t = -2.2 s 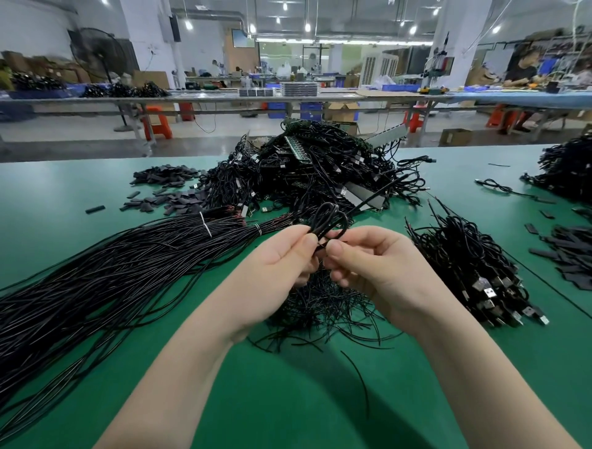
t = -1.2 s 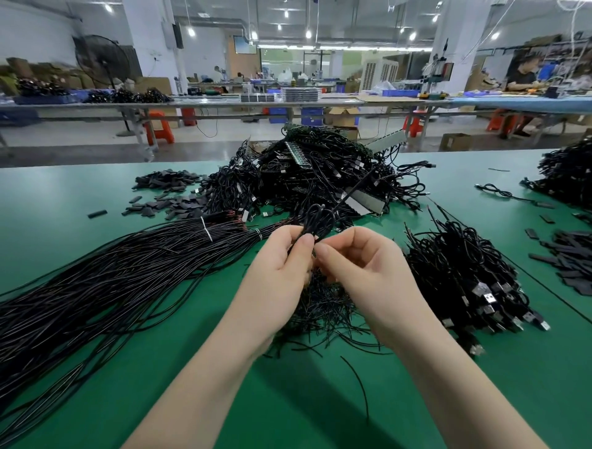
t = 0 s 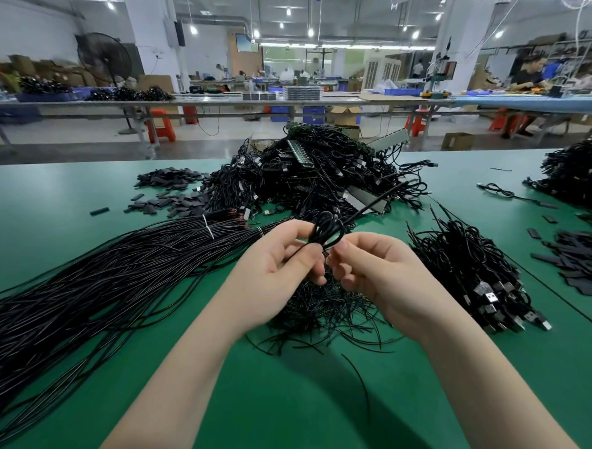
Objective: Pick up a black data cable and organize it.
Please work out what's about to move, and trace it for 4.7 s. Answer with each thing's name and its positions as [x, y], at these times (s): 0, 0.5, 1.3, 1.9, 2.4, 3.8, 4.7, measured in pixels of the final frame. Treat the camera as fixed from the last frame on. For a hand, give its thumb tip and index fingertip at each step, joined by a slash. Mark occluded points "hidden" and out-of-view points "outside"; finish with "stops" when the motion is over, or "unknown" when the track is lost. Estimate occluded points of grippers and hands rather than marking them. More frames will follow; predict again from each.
black USB data cable: [323, 235] [324, 238] [317, 259] [300, 280] [316, 257] [410, 210] hidden
left hand: [314, 246]/[329, 244] [317, 244]/[323, 232] [312, 267]/[317, 256] [313, 269]/[308, 279] [315, 266]/[318, 256] [317, 260]/[330, 237] [219, 261]/[220, 251]
right hand: [332, 242]/[325, 259] [326, 257]/[321, 259] [319, 273]/[312, 276] [339, 271]/[329, 279] [323, 267]/[319, 268] [395, 217]/[384, 214] [320, 303]/[315, 301]

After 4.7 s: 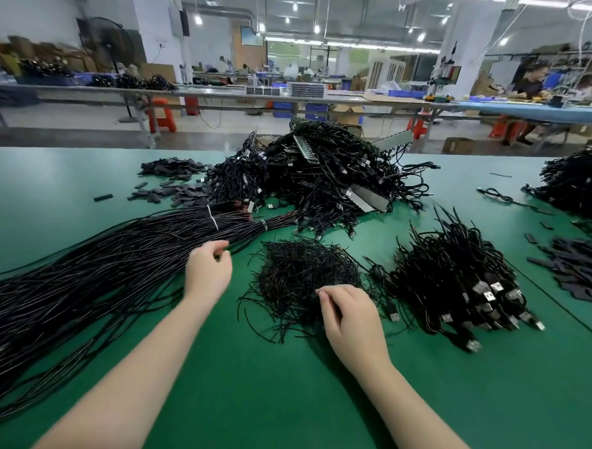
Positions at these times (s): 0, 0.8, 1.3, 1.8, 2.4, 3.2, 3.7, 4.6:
black USB data cable: hidden [121, 124] [237, 165] [336, 268] [322, 211] [320, 218] [331, 249] [291, 215]
left hand: [223, 252]/[224, 242] [114, 124]/[112, 130] [170, 275]/[177, 284] [198, 248]/[212, 229] [312, 199]/[293, 184] [329, 232]/[342, 240] [327, 256]/[324, 298] [284, 179]/[318, 186]
right hand: [322, 296]/[318, 293] [337, 277]/[328, 269] [302, 55]/[275, 104] [574, 343]/[553, 348] [329, 211]/[325, 213] [334, 214]/[320, 240] [334, 243]/[352, 271] [305, 226]/[294, 252]

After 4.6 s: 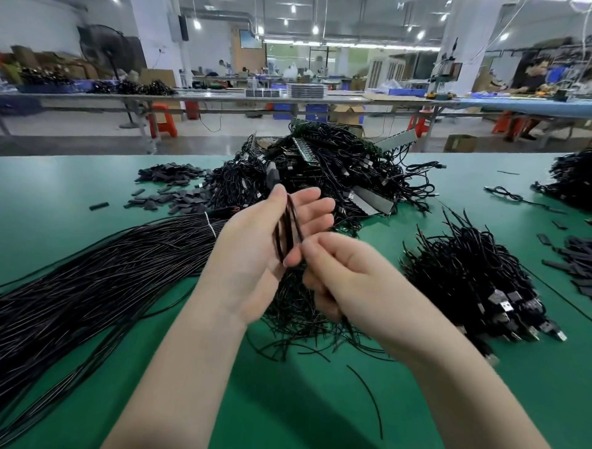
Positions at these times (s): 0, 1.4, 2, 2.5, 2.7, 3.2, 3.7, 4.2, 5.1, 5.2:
black USB data cable: [289, 227] [305, 247] [325, 313] [280, 278] [274, 266] [285, 280] [283, 274] [299, 288] [301, 262] [301, 263]
black twist tie: hidden hidden hidden hidden hidden [333, 292] [318, 257] [302, 277] [307, 273] [307, 273]
left hand: [280, 187]/[318, 194] [304, 227]/[327, 247] [330, 306]/[335, 275] [287, 272]/[288, 291] [276, 275]/[288, 297] [283, 285]/[293, 304] [283, 279]/[297, 295] [307, 287]/[301, 310] [299, 271]/[311, 292] [298, 272]/[307, 291]
right hand: [304, 239]/[292, 269] [307, 252]/[308, 267] [319, 307]/[333, 324] [358, 246]/[336, 271] [323, 288]/[336, 288] [333, 285]/[337, 291] [321, 261]/[319, 260] [302, 280]/[307, 284] [310, 267]/[312, 280] [310, 266]/[309, 280]

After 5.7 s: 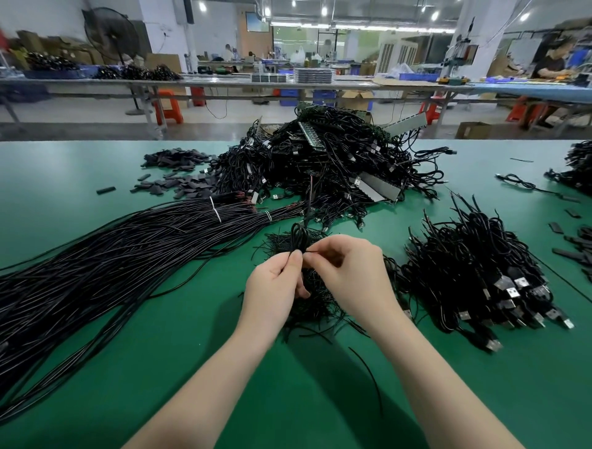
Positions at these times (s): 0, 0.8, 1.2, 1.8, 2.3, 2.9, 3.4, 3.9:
black USB data cable: [300, 243] [298, 230] [293, 267] [291, 229] [309, 235] [303, 231] [299, 240] [306, 227]
black twist tie: [304, 253] [296, 244] [303, 250] [300, 233] [313, 249] [315, 244] [305, 243] [312, 238]
left hand: [297, 250]/[300, 282] [289, 236]/[299, 263] [305, 247]/[303, 269] [295, 229]/[304, 237] [307, 247]/[320, 239] [297, 236]/[310, 228] [303, 234]/[309, 252] [303, 237]/[318, 221]
right hand: [305, 254]/[305, 255] [300, 246]/[298, 253] [331, 241]/[316, 255] [309, 231]/[296, 233] [313, 249]/[309, 257] [310, 233]/[305, 250] [308, 244]/[313, 249] [311, 233]/[306, 242]

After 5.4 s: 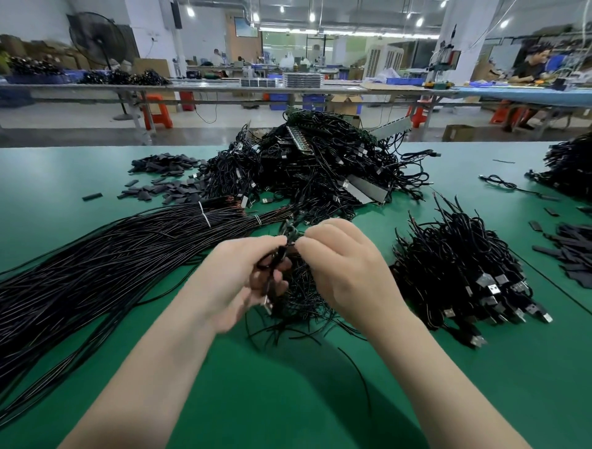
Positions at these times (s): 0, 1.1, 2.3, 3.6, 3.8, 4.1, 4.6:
black USB data cable: [278, 256] [293, 227] hidden hidden hidden hidden hidden
black USB data cable: hidden hidden hidden hidden [204, 220] [226, 179] [207, 165]
left hand: [290, 238]/[297, 249] [288, 235]/[297, 220] [250, 284]/[258, 263] [222, 224]/[224, 226] [200, 227]/[202, 213] [120, 289]/[134, 299] [119, 281]/[134, 289]
right hand: [314, 239]/[307, 249] [295, 239]/[290, 240] [421, 199]/[434, 185] [237, 259]/[240, 204] [216, 219]/[211, 217] [289, 119]/[279, 114] [209, 112]/[200, 115]

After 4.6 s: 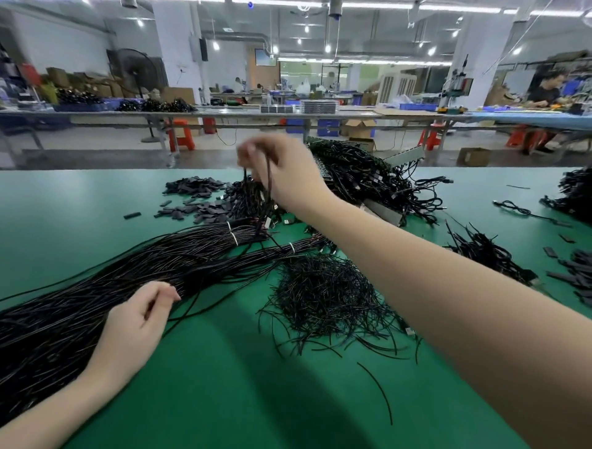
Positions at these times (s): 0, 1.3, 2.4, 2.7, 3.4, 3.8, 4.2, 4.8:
black USB data cable: [246, 194] [342, 204] [302, 235] [325, 278] [308, 248] [307, 246] [315, 256] [329, 262]
left hand: [169, 290]/[180, 298] [305, 220]/[300, 220] [290, 205]/[318, 205] [334, 277]/[330, 311] [315, 222]/[338, 237] [300, 207]/[315, 222] [322, 222]/[330, 247] [324, 247]/[320, 253]
right hand: [252, 152]/[243, 154] [342, 209]/[340, 234] [315, 260]/[304, 279] [326, 259]/[348, 285] [332, 243]/[318, 255] [315, 249]/[320, 268] [302, 257]/[307, 267] [328, 270]/[330, 289]

